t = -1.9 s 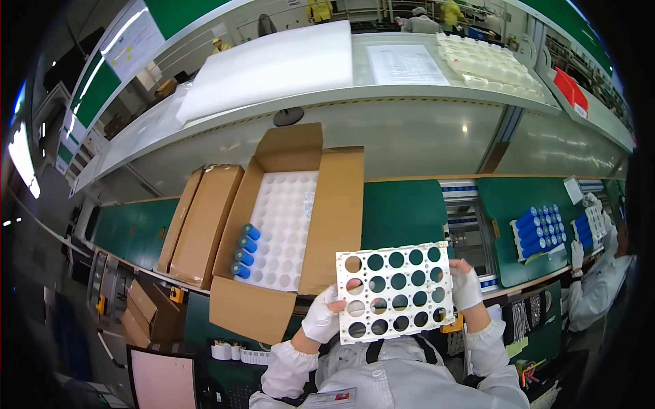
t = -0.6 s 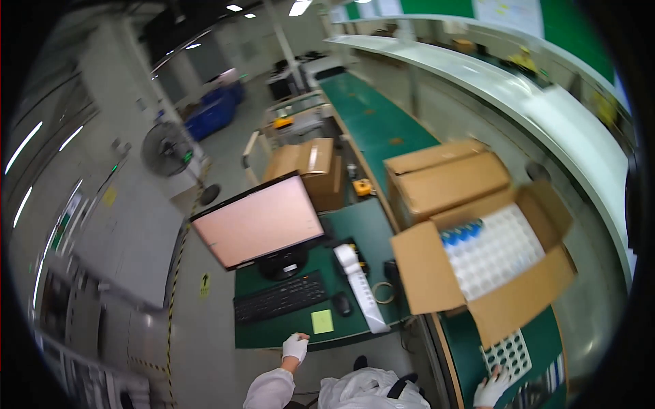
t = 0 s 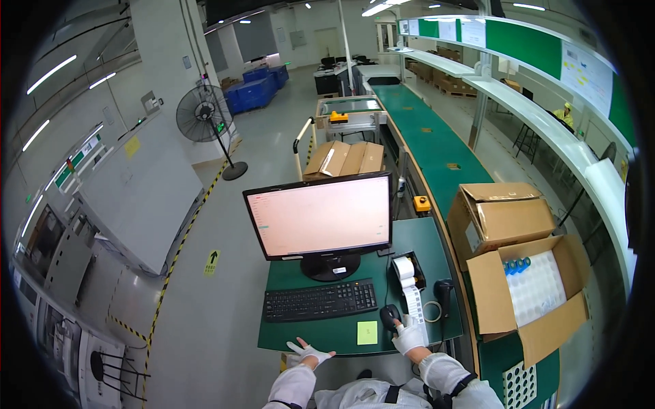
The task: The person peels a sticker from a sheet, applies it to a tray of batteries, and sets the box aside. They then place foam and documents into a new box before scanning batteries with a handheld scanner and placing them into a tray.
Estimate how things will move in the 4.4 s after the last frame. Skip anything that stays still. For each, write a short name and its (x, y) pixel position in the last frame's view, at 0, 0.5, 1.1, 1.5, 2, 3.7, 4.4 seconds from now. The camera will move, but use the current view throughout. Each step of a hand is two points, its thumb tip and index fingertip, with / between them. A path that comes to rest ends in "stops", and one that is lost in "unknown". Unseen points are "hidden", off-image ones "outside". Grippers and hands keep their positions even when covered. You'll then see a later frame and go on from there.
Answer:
black handheld barcode scanner: (444, 294) (444, 294) (442, 296) (448, 319) (429, 332) (447, 305) (448, 302)
left hand: (333, 351)/(297, 340) (338, 354)/(315, 341) (332, 357)/(311, 340) (331, 356)/(311, 341) (332, 354)/(309, 340) (339, 356)/(307, 337) (336, 353)/(297, 336)
right hand: (394, 336)/(394, 323) (386, 331)/(385, 315) (439, 313)/(452, 301) (437, 335)/(441, 331) (429, 343)/(433, 340) (389, 332)/(385, 316) (447, 318)/(459, 305)

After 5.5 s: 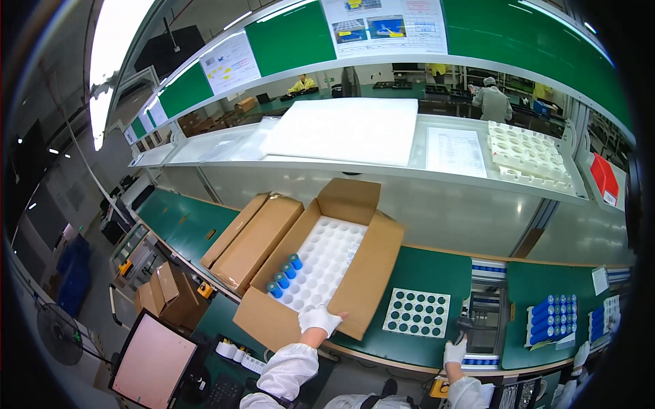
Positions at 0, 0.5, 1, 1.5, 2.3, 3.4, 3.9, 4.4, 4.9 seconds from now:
black handheld barcode scanner: (464, 328) (457, 315) (466, 318) (454, 311) stops
blue cylindrical battery: (296, 262) (296, 262) (299, 261) (293, 259) (415, 280) (404, 288) stops
blue cylindrical battery: (290, 271) (290, 271) (290, 271) (290, 271) (290, 271) (288, 269) (298, 262) (353, 271) (430, 280)
left hand: (345, 314)/(326, 310) (342, 308)/(325, 306) (300, 267)/(292, 257) (295, 262)/(288, 255) (318, 280)/(311, 262) (290, 272)/(282, 266) (278, 255)/(289, 257) (334, 279)/(339, 272) (284, 287)/(276, 273)
right hand: (448, 343)/(463, 332) (446, 327)/(460, 317) (461, 327)/(476, 319) (439, 332)/(446, 324) (421, 275)/(426, 273) (396, 290)/(407, 286) (397, 281)/(412, 263) (356, 269)/(359, 271) (424, 282)/(433, 275)

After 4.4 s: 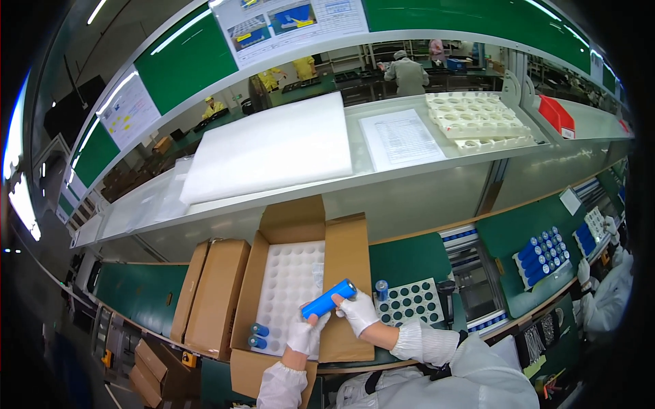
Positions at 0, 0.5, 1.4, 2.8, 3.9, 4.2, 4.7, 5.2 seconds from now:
blue cylindrical battery: (329, 300) (410, 275) (408, 283) stops
blue cylindrical battery: (260, 330) (260, 329) (250, 319) (434, 277) (429, 278) stops
left hand: (313, 315)/(313, 303) (264, 334)/(249, 323) (243, 322)/(232, 320) (264, 348)/(252, 334) (262, 345)/(247, 339) (264, 342)/(250, 337) (271, 341)/(259, 339) (266, 339)/(257, 335)
right hand: (332, 297)/(335, 296) (404, 280)/(411, 268) (400, 290)/(406, 278) (429, 282)/(436, 268) (424, 286)/(430, 271) (426, 285)/(432, 271) (369, 309)/(381, 274) (361, 310)/(379, 274)

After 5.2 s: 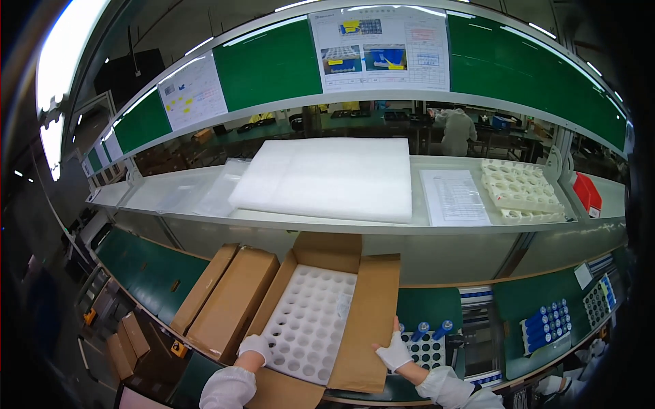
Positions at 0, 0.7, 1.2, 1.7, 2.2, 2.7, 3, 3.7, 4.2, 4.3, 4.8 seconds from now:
blue cylindrical battery: hidden hidden (278, 339) (346, 363) (412, 348) (395, 342) (392, 344) (391, 344) (394, 342) (394, 342) hidden
white foam sheet: (327, 179) (327, 179) (327, 179) (327, 179) (327, 179) (327, 179) (327, 179) (327, 179) (327, 179) (327, 179) (320, 160)
left hand: (271, 352)/(263, 346) (274, 355)/(263, 350) (254, 345)/(268, 341) (318, 363)/(337, 361) (289, 373)/(285, 376) (288, 370)/(286, 376) (286, 370)/(283, 377) (285, 373)/(282, 380) (295, 373)/(292, 375) (297, 372)/(293, 374) (304, 371)/(301, 373)
right hand: (374, 346)/(399, 316) (305, 369)/(292, 363) (294, 357)/(291, 338) (344, 375)/(343, 355) (400, 350)/(414, 342) (387, 345)/(400, 341) (384, 347)/(397, 340) (384, 349)/(396, 344) (424, 289)/(431, 275) (411, 235)/(422, 219) (404, 152)/(405, 158)

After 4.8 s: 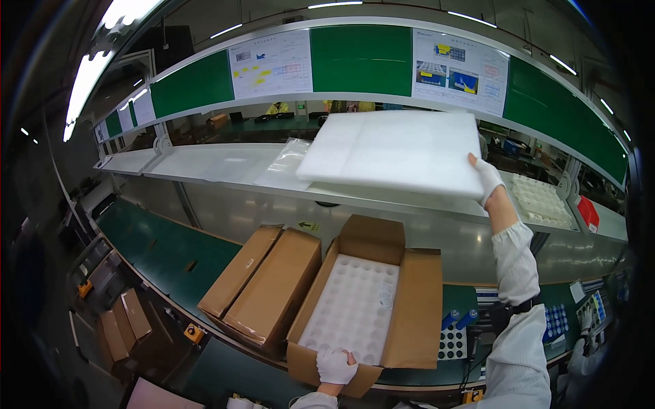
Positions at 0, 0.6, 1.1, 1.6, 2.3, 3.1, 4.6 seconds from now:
cardboard box with foam insert: (353, 309) (354, 318) (354, 306) (362, 303) (347, 307) (368, 306) (366, 320)
white foam sheet: (394, 153) (375, 290) (358, 293) (364, 302) (379, 283) (379, 283) hidden
left hand: (352, 355)/(347, 358) (292, 384)/(281, 381) (290, 375)/(284, 367) (304, 348)/(292, 345) (278, 342)/(268, 342) (289, 335)/(294, 332) (345, 374)/(320, 366)
right hand: (472, 158)/(466, 163) (418, 329)/(408, 306) (352, 353)/(343, 332) (352, 311)/(346, 303) (393, 253)/(393, 257) (437, 342)/(433, 333) (407, 365)/(409, 349)

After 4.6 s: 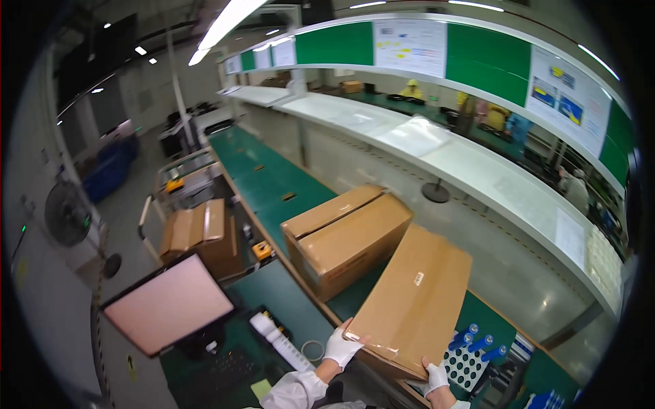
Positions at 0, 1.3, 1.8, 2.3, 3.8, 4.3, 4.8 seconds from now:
cardboard box with foam insert: (411, 304) (80, 361) (69, 352) (85, 296) (162, 313) (162, 313) hidden
right hand: (421, 361)/(431, 349) outside outside/(117, 404) (109, 360)/(126, 352) outside outside outside

